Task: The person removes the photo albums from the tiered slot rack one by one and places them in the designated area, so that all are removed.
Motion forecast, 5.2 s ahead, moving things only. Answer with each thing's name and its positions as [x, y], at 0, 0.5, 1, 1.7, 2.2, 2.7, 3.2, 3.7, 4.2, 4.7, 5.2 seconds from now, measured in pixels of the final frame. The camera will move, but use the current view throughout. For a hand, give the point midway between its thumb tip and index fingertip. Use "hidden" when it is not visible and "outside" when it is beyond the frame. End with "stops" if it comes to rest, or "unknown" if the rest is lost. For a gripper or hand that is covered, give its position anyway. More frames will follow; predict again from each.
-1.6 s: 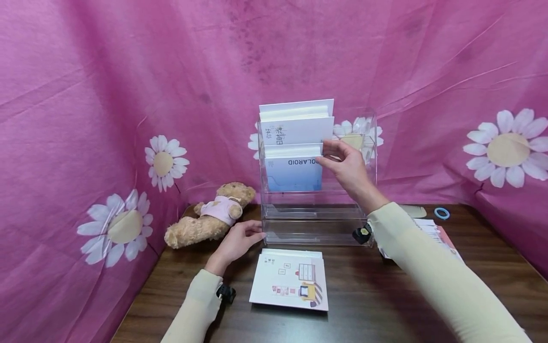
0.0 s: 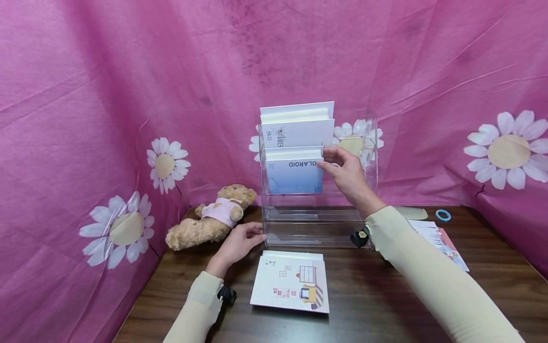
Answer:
blue Polaroid photo album: [295, 172] [295, 172] [295, 172] [296, 168] [297, 166] [299, 166] [302, 163] [305, 164] [305, 170] [307, 177] [315, 186]
right hand: [325, 156] [325, 156] [325, 155] [328, 151] [329, 149] [331, 149] [336, 146] [340, 147] [341, 154] [345, 162] [354, 171]

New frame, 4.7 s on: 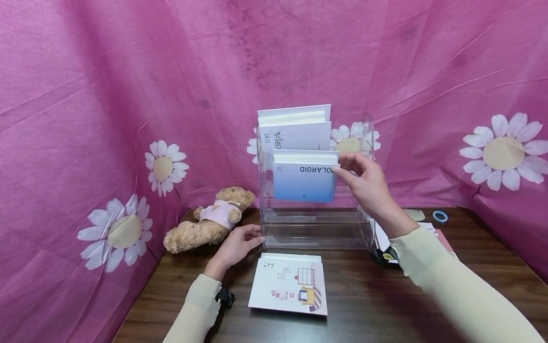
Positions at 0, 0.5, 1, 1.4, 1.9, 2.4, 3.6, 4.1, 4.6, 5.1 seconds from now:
blue Polaroid photo album: [305, 179] [312, 187] [323, 198] [331, 206] [344, 221] [357, 238] [374, 289] [371, 300] stops
right hand: [341, 164] [351, 172] [363, 182] [374, 192] [390, 207] [404, 226] [419, 277] [415, 286] [412, 284] [408, 274]

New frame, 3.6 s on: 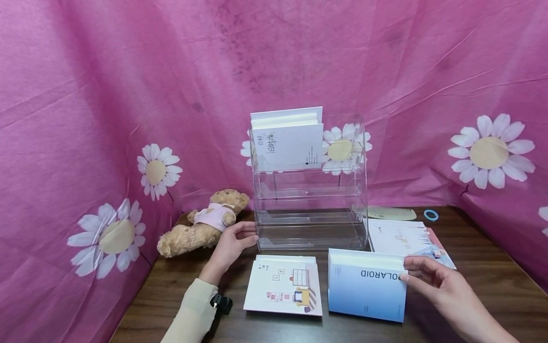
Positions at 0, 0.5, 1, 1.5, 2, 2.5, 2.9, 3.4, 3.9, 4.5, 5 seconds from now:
blue Polaroid photo album: [367, 288] [365, 298] [364, 300] [363, 297] [360, 296] [359, 298] [358, 298] [359, 297] stops
right hand: [411, 275] [408, 283] [404, 282] [400, 273] [394, 272] [393, 276] stops

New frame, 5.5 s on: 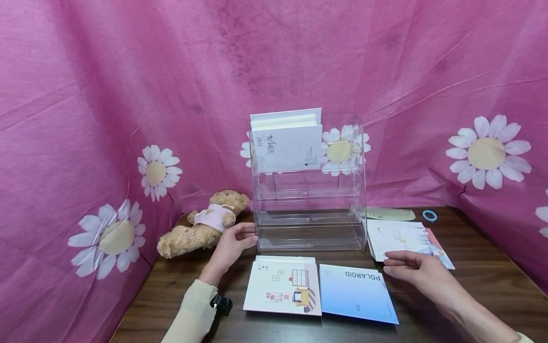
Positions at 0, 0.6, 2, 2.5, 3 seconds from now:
right hand: [393, 263] [374, 208] [327, 119] [319, 121] [320, 122]

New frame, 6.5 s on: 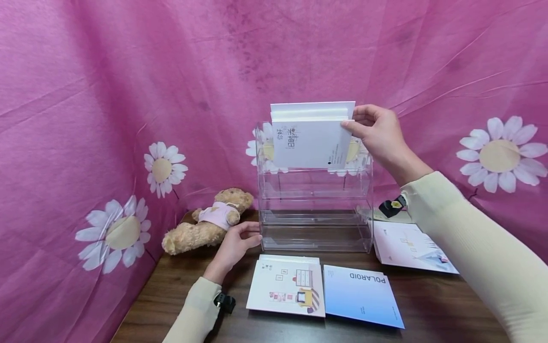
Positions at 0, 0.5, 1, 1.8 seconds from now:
white photo album with Chinese lettering: [311, 138] [316, 146] [325, 159] [348, 196]
right hand: [351, 118] [356, 127] [368, 140] [397, 181]

